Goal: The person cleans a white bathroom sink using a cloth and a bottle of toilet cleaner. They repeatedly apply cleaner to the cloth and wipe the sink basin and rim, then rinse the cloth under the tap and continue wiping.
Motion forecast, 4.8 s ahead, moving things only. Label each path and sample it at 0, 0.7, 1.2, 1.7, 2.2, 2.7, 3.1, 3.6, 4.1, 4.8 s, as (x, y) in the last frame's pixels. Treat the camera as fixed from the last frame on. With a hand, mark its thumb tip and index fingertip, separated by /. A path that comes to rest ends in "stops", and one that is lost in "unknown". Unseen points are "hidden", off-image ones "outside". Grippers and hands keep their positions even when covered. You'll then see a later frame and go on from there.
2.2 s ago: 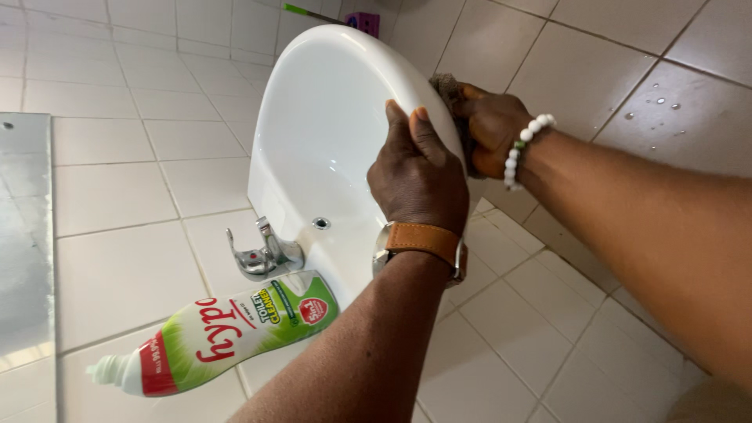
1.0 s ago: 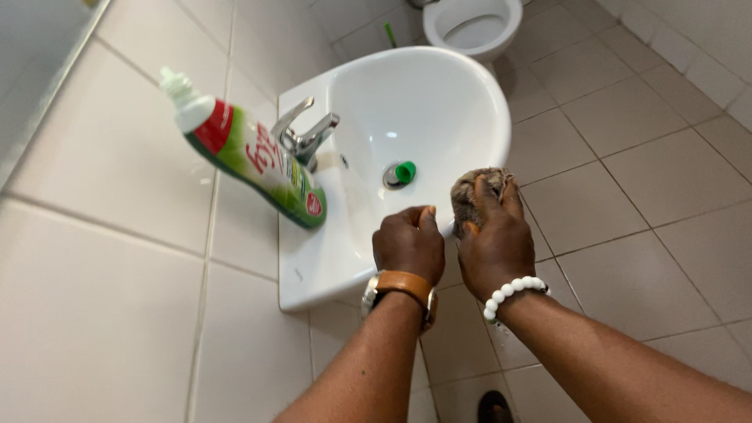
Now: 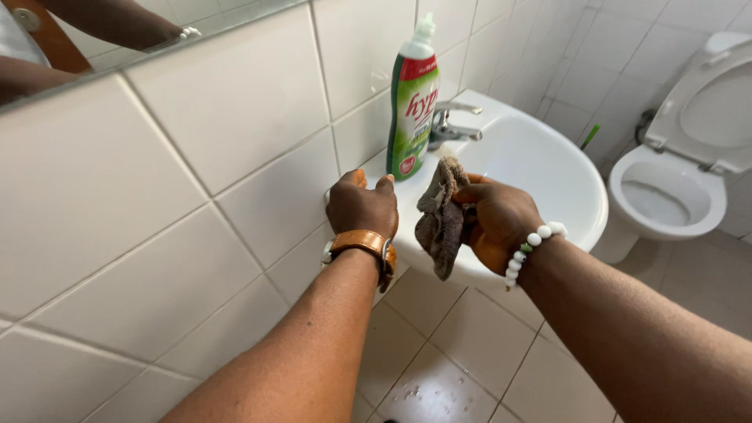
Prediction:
grey-brown cloth: (442, 219) (477, 153) (493, 153) (490, 149) (494, 149) (496, 151) (495, 152) (495, 152) (493, 155) (496, 139)
green toilet cleaner bottle: (414, 106) (403, 102) (409, 94) (435, 121) (432, 132) (429, 136) (430, 129) (435, 124) (446, 114) (450, 62)
left hand: (390, 177)/(362, 175) (431, 103)/(403, 95) (449, 104)/(420, 90) (459, 136)/(445, 114) (448, 147)/(442, 129) (437, 144)/(437, 126) (434, 139)/(433, 126) (434, 144)/(431, 127) (437, 137)/(433, 120) (439, 87)/(409, 69)
right hand: (463, 189)/(449, 180) (497, 119)/(469, 130) (504, 99)/(477, 117) (498, 106)/(483, 114) (504, 106)/(483, 115) (509, 107)/(487, 118) (506, 109)/(486, 121) (508, 110)/(485, 123) (504, 114)/(483, 126) (511, 97)/(488, 108)

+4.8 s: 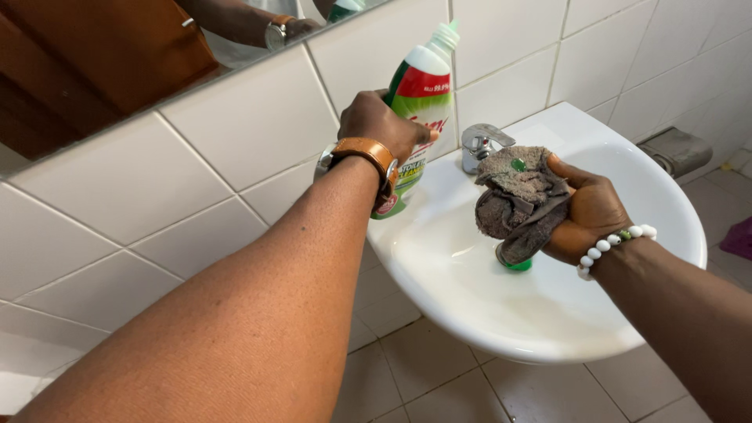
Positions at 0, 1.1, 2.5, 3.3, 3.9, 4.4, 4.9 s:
grey-brown cloth: (521, 203) (507, 216) (487, 226) (474, 241) (474, 242) (446, 224) (412, 261)
green toilet cleaner bottle: (414, 125) (502, 73) (512, 97) stops
chrome tap lever: (489, 134) hidden (430, 137) (471, 143) (471, 160) (460, 155) (460, 155)
left hand: (437, 137)/(413, 110) (506, 64)/(482, 56) (430, 140)/(427, 165) (442, 136)/(459, 138) (447, 148)/(465, 156) (392, 194)/(427, 210) (384, 226)/(392, 225)
right hand: (551, 154)/(522, 162) (533, 174)/(513, 175) (498, 195)/(483, 193) (484, 211)/(473, 205) (483, 212)/(471, 205) (449, 194)/(430, 201) (402, 232)/(384, 232)

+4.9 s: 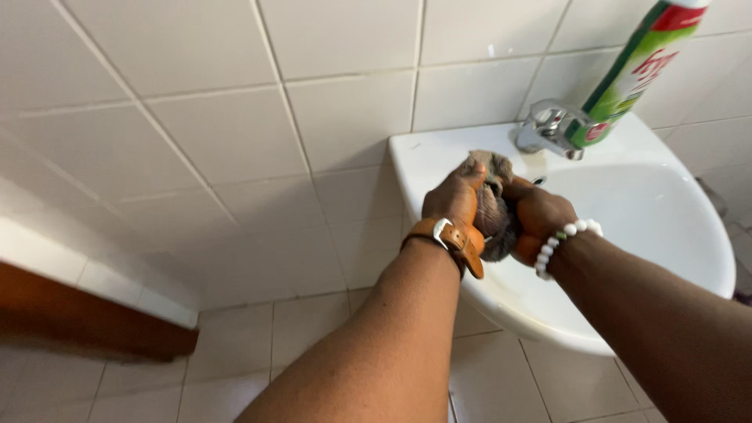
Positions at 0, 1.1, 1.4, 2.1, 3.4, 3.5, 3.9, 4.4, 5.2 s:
grey-brown cloth: (493, 206) (382, 285) (368, 257) (383, 298) (371, 251) (364, 254) (375, 282) (373, 267) (393, 302)
left hand: (480, 160)/(482, 164) (370, 286)/(366, 270) (348, 251)/(357, 247) (374, 295)/(368, 280) (357, 255)/(358, 240) (354, 252)/(359, 238) (373, 293)/(371, 276) (375, 280)/(368, 262) (388, 303)/(392, 286)
right hand: (503, 171)/(477, 167) (382, 288)/(381, 254) (378, 286)/(377, 250) (397, 280)/(386, 254) (385, 273)/(380, 244) (376, 275)/(373, 247) (388, 268)/(376, 240) (380, 275)/(368, 255) (372, 303)/(356, 291)

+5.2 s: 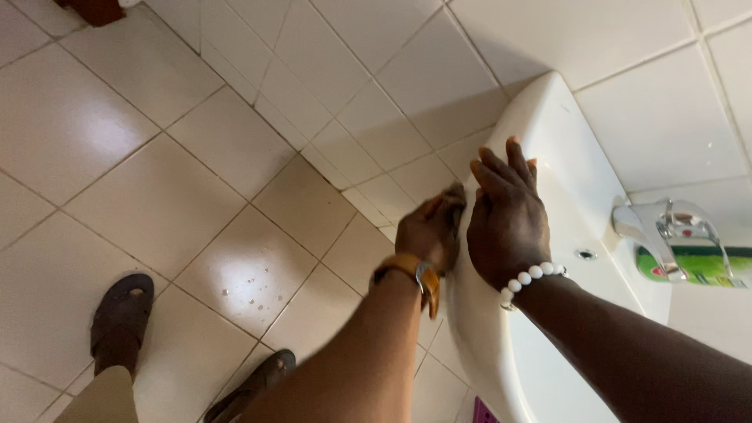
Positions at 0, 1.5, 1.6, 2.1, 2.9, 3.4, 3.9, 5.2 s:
grey-brown cloth: (454, 202) (454, 213) (458, 193) (485, 182) (491, 174) (481, 189) (476, 189) (505, 125)
left hand: (453, 200)/(462, 189) (451, 214)/(461, 202) (460, 186)/(468, 175) (478, 188)/(483, 169) (483, 175)/(496, 163) (474, 197)/(491, 181) (474, 198)/(478, 170) (509, 114)/(511, 105)
right hand: (490, 191)/(476, 168) (481, 204)/(482, 150) (484, 199)/(485, 148) (520, 148)/(526, 121) (516, 186)/(509, 148) (526, 166)/(519, 132) (511, 177)/(507, 132) (538, 160)/(532, 128)

